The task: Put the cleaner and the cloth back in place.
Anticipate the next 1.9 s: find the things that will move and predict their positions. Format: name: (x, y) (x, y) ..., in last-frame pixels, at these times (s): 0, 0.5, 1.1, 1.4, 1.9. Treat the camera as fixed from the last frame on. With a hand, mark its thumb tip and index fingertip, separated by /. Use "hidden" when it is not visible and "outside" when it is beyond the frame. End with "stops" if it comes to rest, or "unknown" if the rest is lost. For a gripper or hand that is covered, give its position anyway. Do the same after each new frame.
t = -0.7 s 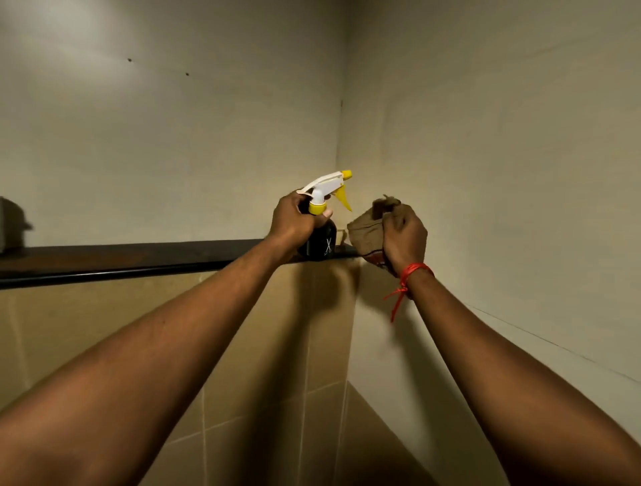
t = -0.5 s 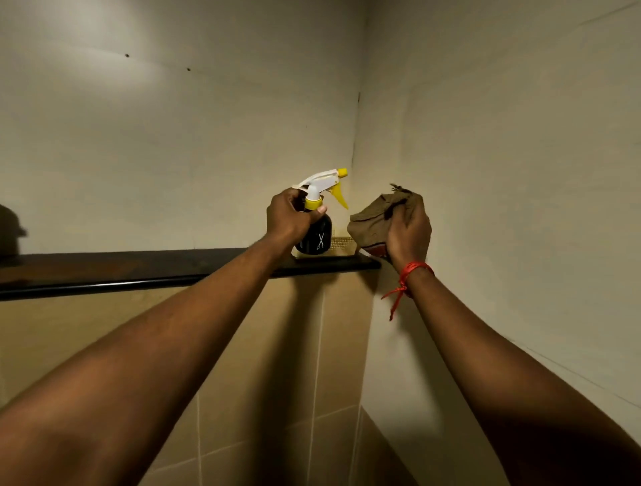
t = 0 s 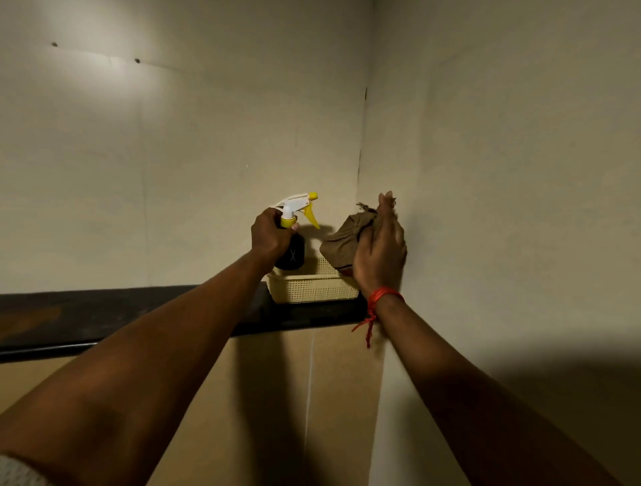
black spray bottle with white and yellow trigger: (290, 236) (287, 267) (287, 267) (287, 267) hidden
brown cloth with red stripe: (346, 240) (341, 240) (345, 304) (328, 314) (339, 319)
left hand: (296, 229)/(287, 223) (282, 231)/(263, 233) (346, 235)/(356, 230) (315, 225)/(330, 223) (316, 226)/(318, 200)
right hand: (370, 225)/(383, 194) (362, 216)/(358, 212) (352, 227)/(351, 229) (335, 268)/(337, 271) (350, 250)/(357, 226)

